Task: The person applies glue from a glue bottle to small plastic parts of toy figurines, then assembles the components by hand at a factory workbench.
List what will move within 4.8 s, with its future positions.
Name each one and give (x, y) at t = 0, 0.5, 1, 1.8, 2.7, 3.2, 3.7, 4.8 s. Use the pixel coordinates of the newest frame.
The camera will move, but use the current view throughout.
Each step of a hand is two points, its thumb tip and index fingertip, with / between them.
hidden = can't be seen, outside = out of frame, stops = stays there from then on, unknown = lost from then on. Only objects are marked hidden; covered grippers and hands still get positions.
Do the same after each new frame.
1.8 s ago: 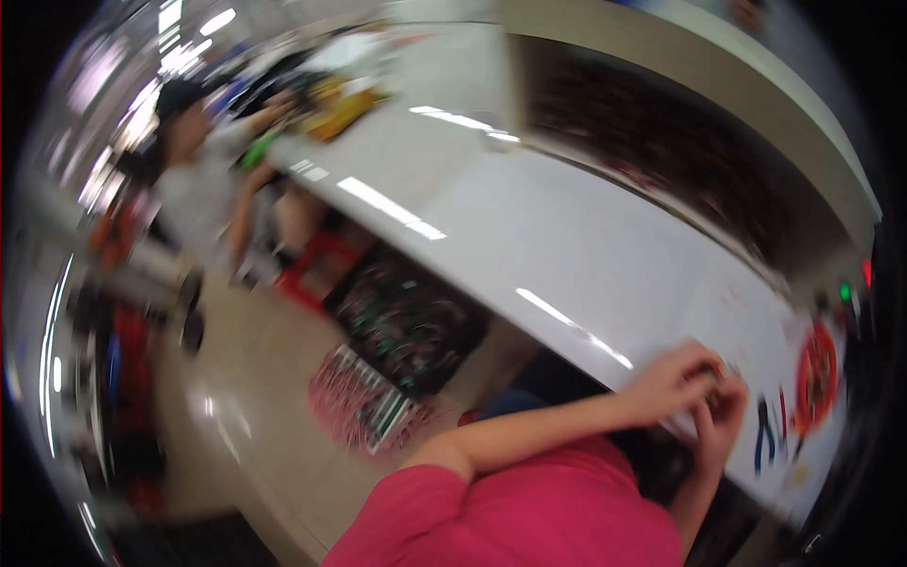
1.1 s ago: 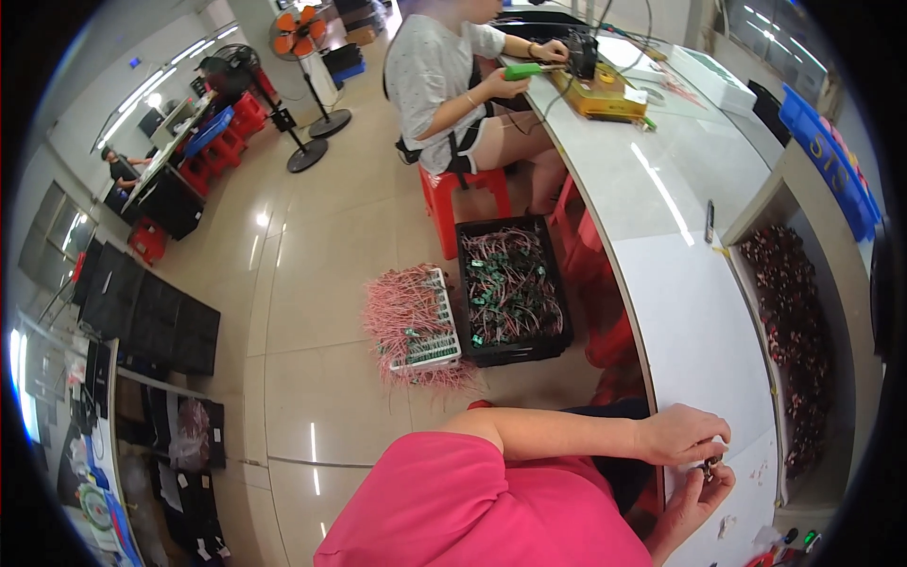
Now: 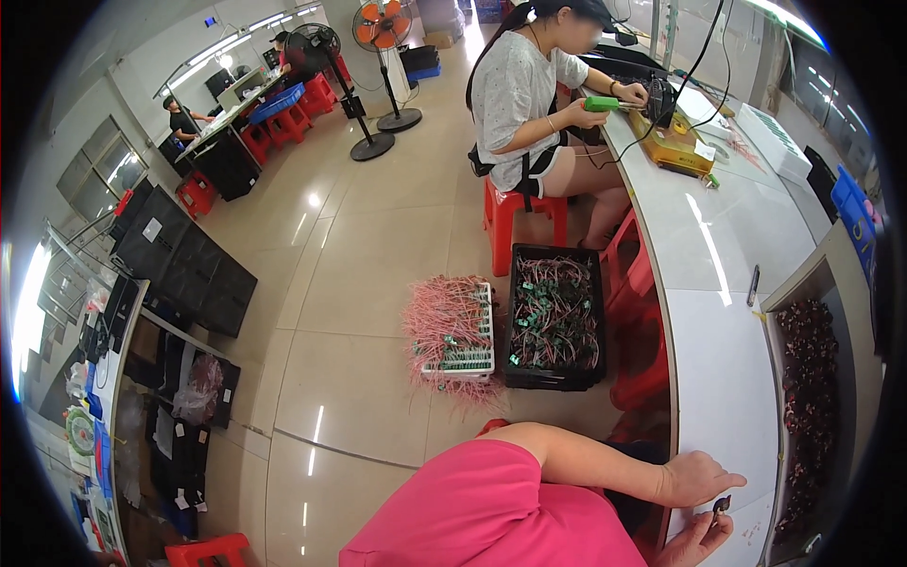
small brown toy figurine with red bow: (720, 507) (721, 507) (718, 509) (716, 508) (717, 507) (715, 506) (715, 507) outside
right hand: (710, 512)/(715, 514) (710, 510)/(715, 512) (705, 513)/(711, 517) (705, 513)/(712, 515) (703, 512)/(710, 517) (700, 513)/(707, 517) (699, 514)/(708, 516) outside

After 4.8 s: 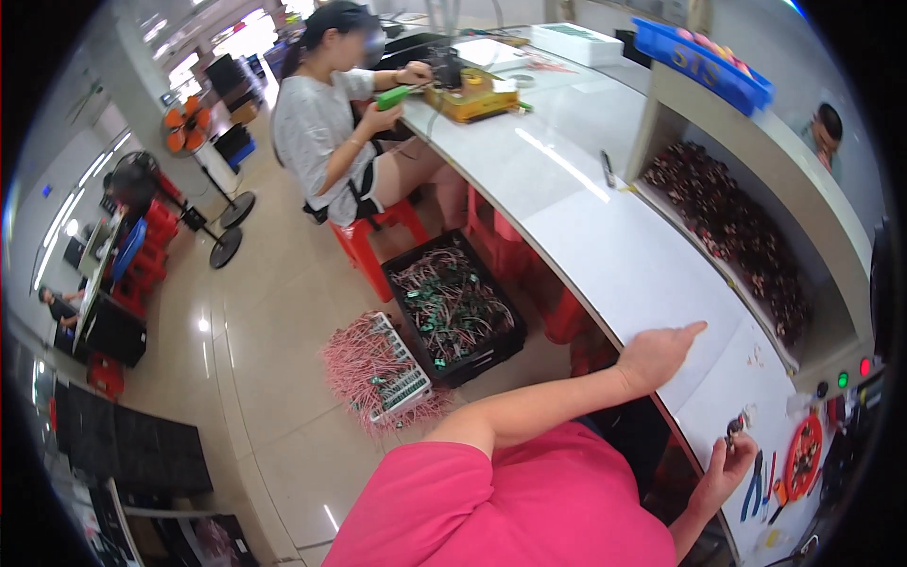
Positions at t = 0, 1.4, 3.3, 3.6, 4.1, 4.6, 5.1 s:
small brown toy figurine with red bow: (735, 428) (730, 394) (734, 398) (707, 478) hidden hidden hidden
left hand: (679, 347)/(696, 326) (727, 380)/(736, 378) (729, 382)/(739, 385) (720, 376)/(731, 372) (678, 164)/(778, 176) (621, 143)/(706, 144) (681, 164)/(706, 154)
right hand: (718, 448)/(733, 444) (716, 404)/(736, 401) (737, 409)/(742, 395) (716, 479)/(712, 469) (708, 494)/(710, 493) (743, 275)/(742, 269) (720, 211)/(722, 208)

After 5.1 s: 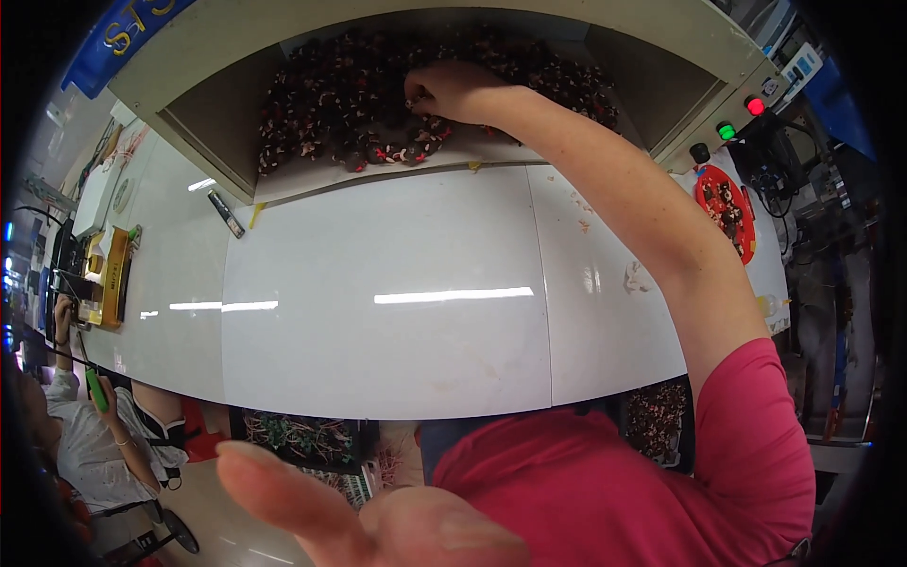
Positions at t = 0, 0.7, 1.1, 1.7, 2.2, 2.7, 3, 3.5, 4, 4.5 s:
small brown toy figurine with red bow: hidden hidden (508, 155) (650, 361) (657, 372) (638, 371) (636, 369) (635, 368) (638, 369) (655, 373)
left hand: outside/(217, 357) outside/(313, 445) (443, 441)/(440, 345) unknown
right hand: (417, 110)/(416, 102) (411, 114)/(418, 92) (527, 166)/(536, 155) (658, 374)/(668, 351) (661, 385)/(672, 362) (641, 386)/(656, 360) (639, 383)/(655, 359) (641, 382)/(655, 358) (645, 382)/(658, 360) (659, 392)/(664, 362)

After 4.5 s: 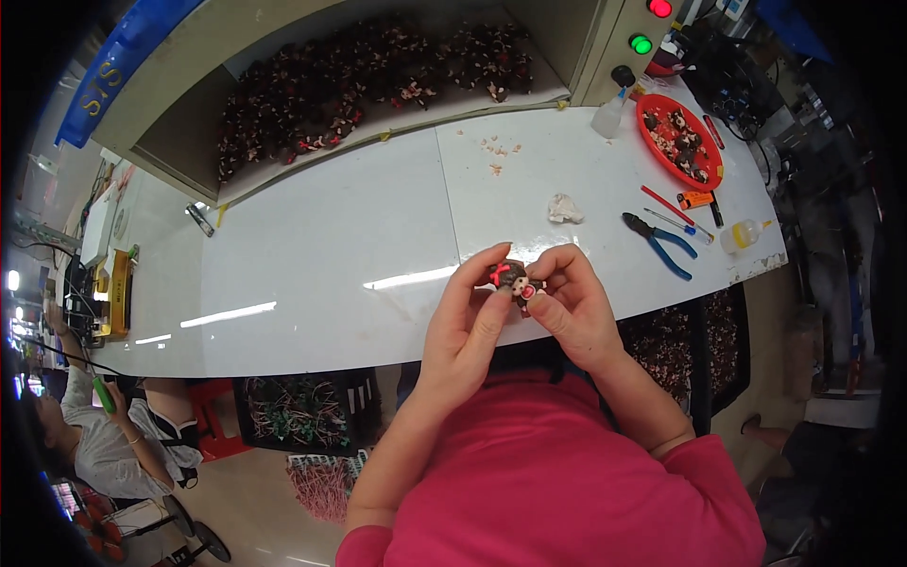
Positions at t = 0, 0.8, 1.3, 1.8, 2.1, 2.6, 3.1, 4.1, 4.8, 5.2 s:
small brown toy figurine with red bow: (516, 282) (510, 278) (510, 276) (503, 281) (505, 284) (505, 287) (513, 281) (524, 295) (533, 286) (535, 276)
left hand: (501, 299)/(498, 249) (486, 279)/(499, 245) (496, 291)/(496, 243) (494, 295)/(473, 237) (496, 297)/(491, 246) (494, 300)/(494, 250) (495, 284)/(502, 251) (505, 283)/(521, 276) (511, 263)/(535, 275) (554, 288)/(538, 249)
right hand: (527, 304)/(535, 272) (507, 313)/(524, 282) (508, 305)/(520, 275) (510, 309)/(520, 281) (507, 310)/(517, 286) (503, 313)/(514, 287) (511, 313)/(527, 276) (518, 326)/(537, 286) (526, 311)/(547, 282) (560, 308)/(569, 278)

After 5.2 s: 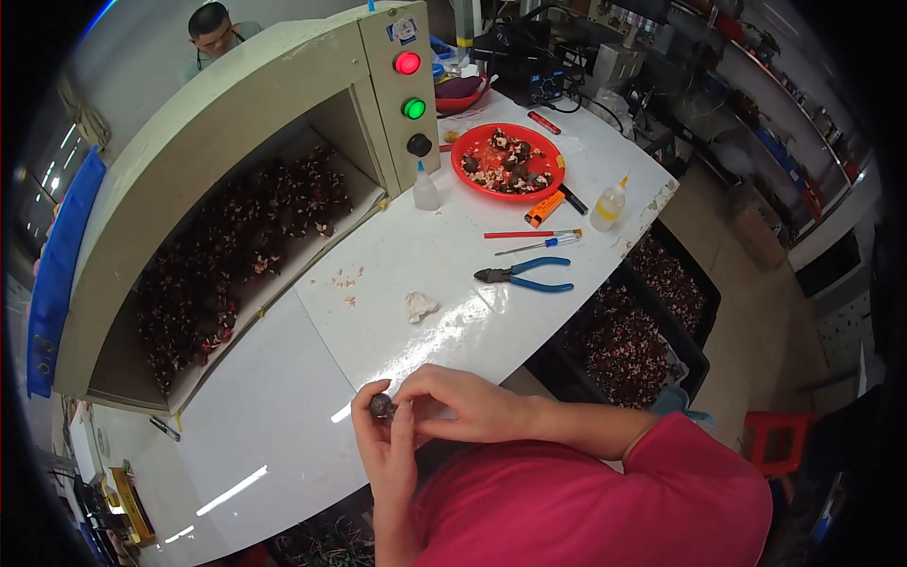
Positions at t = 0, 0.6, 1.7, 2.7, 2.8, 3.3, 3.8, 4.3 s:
small brown toy figurine with red bow: (384, 408) (381, 425) (382, 426) (381, 432) (380, 432) (375, 430) (385, 432) (388, 426)
translucent glue bottle with blue needle tip: (425, 191) (435, 191) (478, 374) (457, 391) (456, 391) (450, 385) (403, 216) (397, 227)
left hand: (406, 408)/(381, 382) (404, 429)/(376, 397) (410, 440)/(376, 407) (406, 445)/(373, 411) (404, 445)/(372, 411) (402, 442)/(373, 409) (409, 434)/(379, 415) (411, 427)/(382, 412)
right hand: (416, 423)/(409, 398) (411, 214)/(423, 189) (449, 423)/(439, 379) (444, 434)/(432, 392) (444, 434)/(432, 392) (443, 424)/(439, 382) (396, 237)/(408, 210) (429, 419)/(399, 400)

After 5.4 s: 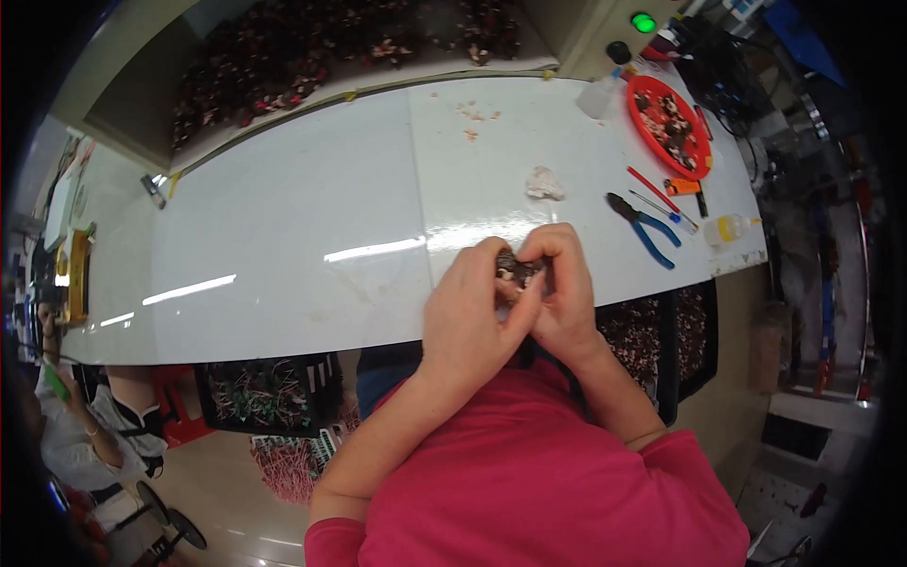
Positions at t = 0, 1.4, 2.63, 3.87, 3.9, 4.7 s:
small brown toy figurine with red bow: (517, 269) (534, 277) (526, 274) (531, 278) (531, 278) (514, 277)
left hand: (534, 282)/(509, 251) (539, 309)/(506, 286) (536, 301)/(503, 270) (531, 309)/(500, 278) (532, 309)/(500, 278) (527, 292)/(497, 261)
right hand: (497, 288)/(525, 254) (522, 284)/(545, 256) (512, 282)/(539, 260) (514, 285)/(541, 261) (514, 285)/(541, 261) (492, 296)/(520, 264)

